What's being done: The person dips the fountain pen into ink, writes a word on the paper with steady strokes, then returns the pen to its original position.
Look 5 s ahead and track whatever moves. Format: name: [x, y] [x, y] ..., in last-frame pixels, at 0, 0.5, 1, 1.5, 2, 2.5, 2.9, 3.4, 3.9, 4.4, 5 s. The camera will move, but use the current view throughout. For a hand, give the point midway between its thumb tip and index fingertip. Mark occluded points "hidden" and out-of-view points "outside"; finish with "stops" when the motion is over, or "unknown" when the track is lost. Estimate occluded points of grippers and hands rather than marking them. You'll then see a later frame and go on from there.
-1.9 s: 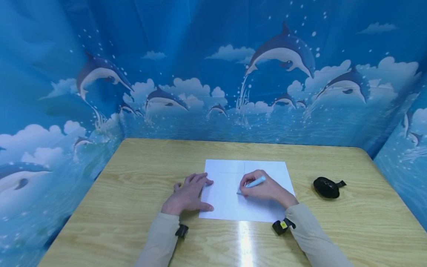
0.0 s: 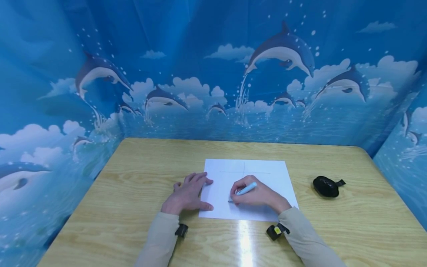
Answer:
light blue fountain pen: [244, 191] [246, 187] [261, 171] [260, 171] [260, 171] [260, 171] [260, 173] [261, 174] [262, 176] stops
right hand: [231, 200] [232, 192] [248, 171] [248, 171] [247, 171] [248, 172] [248, 173] [249, 175] [250, 177] [250, 179] [251, 181]

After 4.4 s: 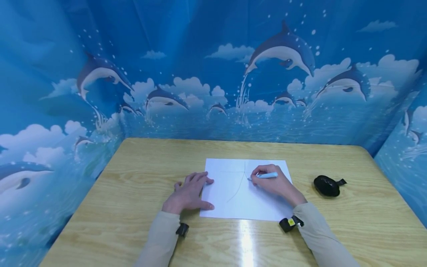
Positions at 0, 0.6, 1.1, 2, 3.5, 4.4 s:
light blue fountain pen: [264, 177] [264, 178] [265, 180] [267, 182] [270, 186] [274, 192]
right hand: [251, 179] [252, 181] [252, 183] [255, 186] [257, 191] [262, 197]

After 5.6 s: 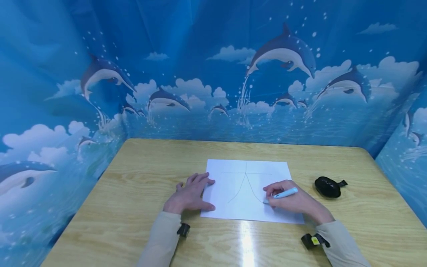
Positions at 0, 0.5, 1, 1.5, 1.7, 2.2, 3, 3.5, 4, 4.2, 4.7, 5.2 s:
light blue fountain pen: [281, 196] [282, 196] [284, 193] [293, 188] [297, 188] [306, 186] [324, 188] [338, 187] [342, 187] [347, 187] [356, 190] [352, 192]
right hand: [269, 202] [269, 202] [267, 195] [279, 184] [284, 183] [296, 183] [318, 183] [331, 186] [343, 187] [349, 189] [360, 192] [355, 193]

